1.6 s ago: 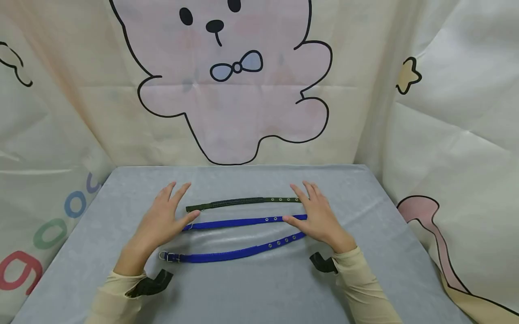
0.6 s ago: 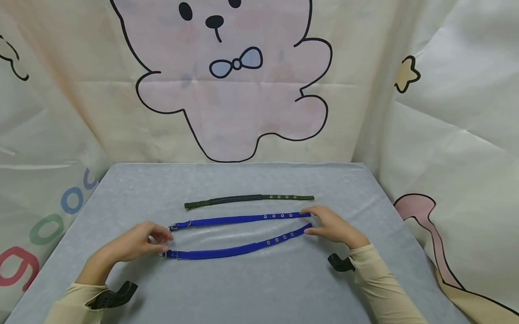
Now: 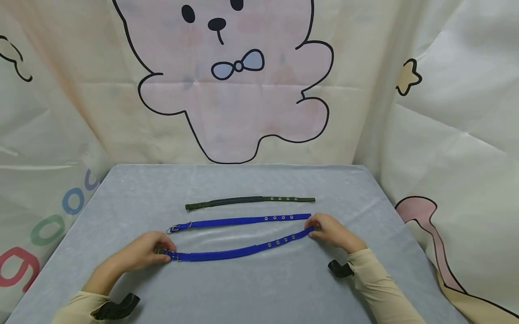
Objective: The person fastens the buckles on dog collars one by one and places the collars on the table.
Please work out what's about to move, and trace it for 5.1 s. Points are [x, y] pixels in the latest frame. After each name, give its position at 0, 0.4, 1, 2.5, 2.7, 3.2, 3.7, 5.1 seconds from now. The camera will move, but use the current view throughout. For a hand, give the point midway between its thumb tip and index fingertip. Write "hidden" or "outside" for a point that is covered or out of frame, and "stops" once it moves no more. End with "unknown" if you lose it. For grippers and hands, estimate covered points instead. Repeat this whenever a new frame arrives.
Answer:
blue dog collar: [238, 253] [239, 250] [241, 225] [251, 227] [250, 233] [248, 242] [251, 254] [251, 254]
left hand: [175, 259] [173, 250] [169, 220] [205, 182] [210, 184] [215, 189] [227, 198] [246, 215]
right hand: [311, 234] [314, 229] [320, 206] [303, 181] [295, 184] [289, 195] [279, 203] [259, 221]

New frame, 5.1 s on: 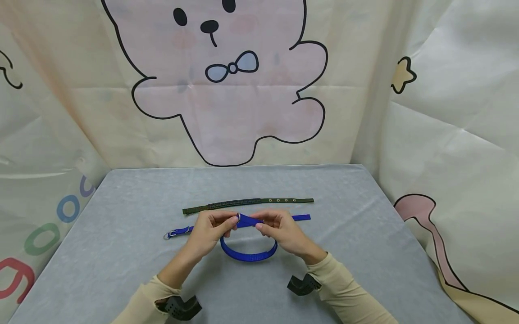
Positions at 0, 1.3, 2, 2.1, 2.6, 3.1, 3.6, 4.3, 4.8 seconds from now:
blue dog collar: [247, 257] [242, 264] [245, 266] [245, 265] [245, 267] [240, 261] [233, 269] [237, 267] [243, 269]
left hand: [242, 218] [246, 236] [248, 225] [247, 221] [251, 225] [250, 226] [252, 238] [251, 230] [258, 236]
right hand: [256, 223] [246, 226] [251, 220] [252, 219] [250, 228] [263, 216] [261, 222] [270, 211] [269, 212]

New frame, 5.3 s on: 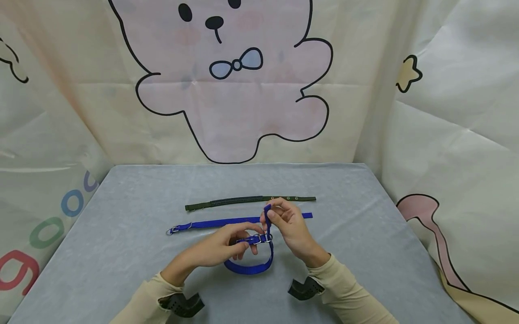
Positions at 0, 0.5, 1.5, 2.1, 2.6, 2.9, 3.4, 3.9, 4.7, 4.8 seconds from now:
blue dog collar: [247, 270] [244, 271] [241, 262] [239, 259] [242, 265] [242, 276] [242, 268] [237, 264] [239, 268] [237, 269]
left hand: [259, 241] [255, 234] [254, 228] [253, 225] [253, 223] [253, 224] [250, 221] [243, 214] [249, 225] [250, 229]
right hand: [268, 212] [265, 212] [263, 228] [257, 226] [254, 224] [254, 226] [257, 228] [256, 229] [258, 221] [257, 223]

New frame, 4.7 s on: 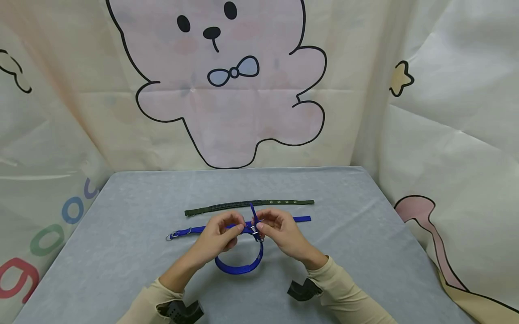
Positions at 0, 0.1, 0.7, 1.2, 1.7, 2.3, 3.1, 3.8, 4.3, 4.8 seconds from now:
left hand: [248, 228] [249, 231] [250, 235] [251, 236] [254, 237] [245, 225] stops

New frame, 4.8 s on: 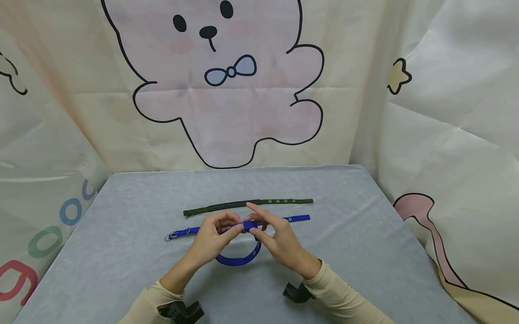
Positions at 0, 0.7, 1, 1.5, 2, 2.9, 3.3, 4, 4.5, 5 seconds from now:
blue dog collar: [237, 262] [244, 236] [243, 248] [241, 254] [239, 254] [197, 277] [164, 303] outside outside [86, 315]
left hand: [244, 227] [234, 219] [233, 218] [228, 209] [229, 213] [192, 218] [166, 227] [127, 238] [110, 246] [103, 250]
right hand: [251, 218] [260, 219] [261, 217] [266, 212] [263, 215] [226, 228] [203, 236] [170, 248] [149, 258] [137, 259]

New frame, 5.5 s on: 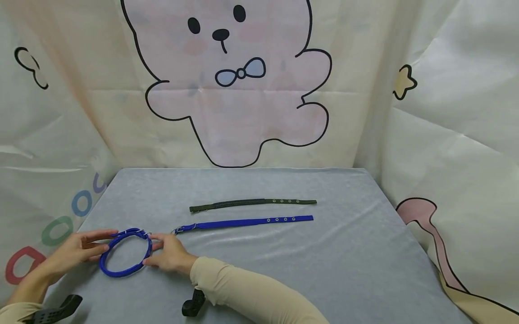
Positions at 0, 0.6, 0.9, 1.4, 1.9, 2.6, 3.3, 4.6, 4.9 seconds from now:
blue dog collar: [124, 274] [137, 268] stops
blue dog collar: [242, 222] [242, 222] [242, 222] [242, 222] [242, 222] [242, 222] [242, 222] [245, 215] [245, 205]
left hand: [115, 242] [115, 239] [111, 230] [143, 210] [173, 204] [198, 205] [192, 224] [191, 224] [187, 202]
right hand: [145, 252] [149, 250] [165, 246] [198, 238] [251, 215] [290, 201] [301, 207] [311, 212] [310, 203]

